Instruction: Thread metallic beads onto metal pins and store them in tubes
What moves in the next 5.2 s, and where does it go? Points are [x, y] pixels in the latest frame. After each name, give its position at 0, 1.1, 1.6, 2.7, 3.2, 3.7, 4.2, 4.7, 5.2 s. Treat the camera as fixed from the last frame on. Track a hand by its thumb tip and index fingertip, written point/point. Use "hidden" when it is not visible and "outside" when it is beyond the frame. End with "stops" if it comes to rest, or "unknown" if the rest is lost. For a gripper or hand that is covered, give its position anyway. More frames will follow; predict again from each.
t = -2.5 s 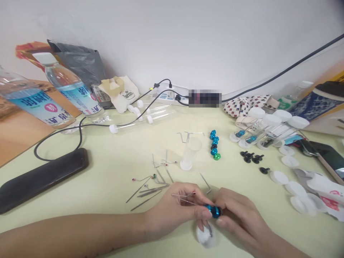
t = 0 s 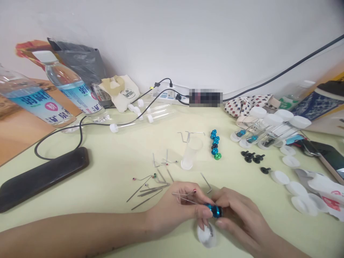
right hand: [217, 219]/[217, 217] [217, 213]/[214, 213] [216, 211]/[216, 211] [216, 215]/[216, 213] [216, 213]/[215, 213] [215, 215]/[218, 216] [217, 216]/[215, 215] [215, 217]/[215, 216] [225, 216]/[218, 224]

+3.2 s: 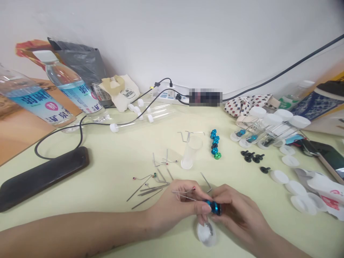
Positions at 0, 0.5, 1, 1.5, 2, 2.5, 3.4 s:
blue bead assembly with metal pins: [214, 207] [214, 208] [214, 207] [214, 208] [214, 211] [210, 196] [212, 203]
left hand: [212, 210]/[211, 207] [213, 210]/[212, 208] [213, 211]/[212, 208] [213, 211]/[212, 208] [214, 213]/[213, 209] [208, 199]/[207, 197] [211, 208]/[210, 203]
right hand: [215, 212]/[215, 212] [215, 213]/[217, 215] [216, 215]/[215, 214] [215, 216]/[214, 214] [225, 214]/[217, 223] [243, 211]/[222, 210] [227, 214]/[224, 222]

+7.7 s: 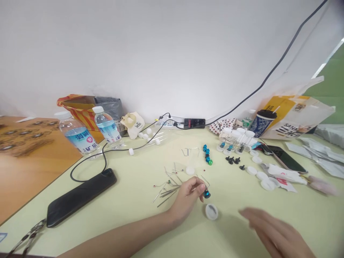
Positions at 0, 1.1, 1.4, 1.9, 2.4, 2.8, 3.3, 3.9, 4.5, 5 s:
blue bead assembly with metal pins: [206, 193] [206, 189] [204, 185] [203, 185] [203, 187] [201, 182] [203, 183] [210, 171] [205, 159] [194, 164]
left hand: [207, 184]/[208, 191] [209, 193]/[210, 192] [207, 188]/[206, 187] [207, 190]/[203, 186] [206, 192]/[205, 190] [205, 189]/[202, 182] [206, 188]/[206, 183] [195, 172]/[188, 158] [197, 173]/[199, 161] [191, 171]/[194, 159]

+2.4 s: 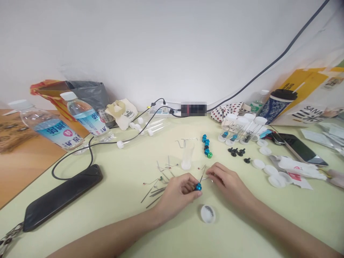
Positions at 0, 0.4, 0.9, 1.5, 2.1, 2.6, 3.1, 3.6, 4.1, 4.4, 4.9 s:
blue bead assembly with metal pins: [198, 187] [197, 181] [199, 182] [206, 173] [200, 159] [187, 162] [186, 158] [187, 162] [188, 165] [182, 173] hidden
clear plastic tube: [188, 155] [188, 155] [188, 155] [188, 155] [189, 163] [190, 163] [189, 159] [190, 161] [189, 164] [187, 169] [182, 157]
left hand: [202, 193]/[201, 191] [201, 190]/[198, 181] [202, 190]/[202, 183] [189, 171]/[180, 154] [191, 171]/[195, 157] [184, 169]/[188, 155] [181, 167]/[185, 153] [182, 169]/[187, 156] [189, 171]/[191, 154] [190, 175]/[193, 160] [179, 163]/[182, 156]
right hand: [213, 174]/[208, 178] [213, 174]/[208, 177] [212, 177]/[206, 167] [231, 167]/[221, 170] [224, 150]/[211, 156] [212, 156]/[202, 154] [218, 155]/[201, 151] [217, 160]/[203, 156] [213, 153]/[206, 157] [208, 168]/[195, 168] [210, 159]/[207, 162]

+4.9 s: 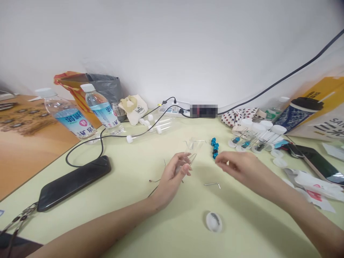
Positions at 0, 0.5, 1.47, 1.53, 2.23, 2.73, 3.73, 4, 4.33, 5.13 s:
blue bead assembly with metal pins: hidden hidden hidden hidden [191, 183] [194, 184] [197, 187] [207, 189] [227, 176] [259, 154]
clear plastic tube: [190, 158] [195, 161] [200, 169] [200, 169] [202, 175] [212, 178] [213, 179] [219, 181] [294, 143] [268, 146]
white screw cap: [275, 176] [275, 176] [275, 176] [275, 176] [275, 158] [238, 170] [238, 170] [243, 173] [330, 136] [285, 134]
left hand: [188, 165]/[191, 158] [194, 170]/[195, 162] [200, 179]/[202, 168] [200, 178]/[202, 168] [205, 186]/[206, 172] [208, 188]/[211, 170] [210, 189]/[215, 177] [213, 194]/[213, 177] [208, 188]/[206, 173] [208, 189]/[208, 177]
right hand: [221, 164]/[217, 167] [226, 174]/[220, 180] [258, 152]/[262, 154] [264, 154]/[264, 157] [268, 162]/[270, 160] [238, 175]/[228, 164] [231, 181]/[227, 160] [226, 185]/[231, 160] [280, 146]/[315, 127] [268, 145]/[282, 132]

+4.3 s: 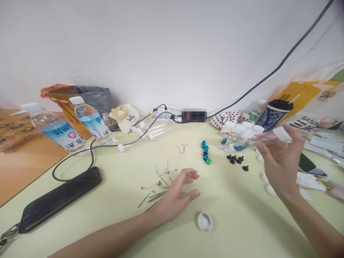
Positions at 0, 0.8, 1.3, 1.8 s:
blue bead assembly with metal pins: [215, 176] [244, 154] [241, 155] [240, 154]
clear plastic tube: [267, 141] [251, 145] stops
white screw cap: [282, 135] [259, 134] stops
right hand: [256, 145]/[281, 126] [251, 145]/[261, 132] [248, 146]/[262, 132] [245, 147]/[262, 133]

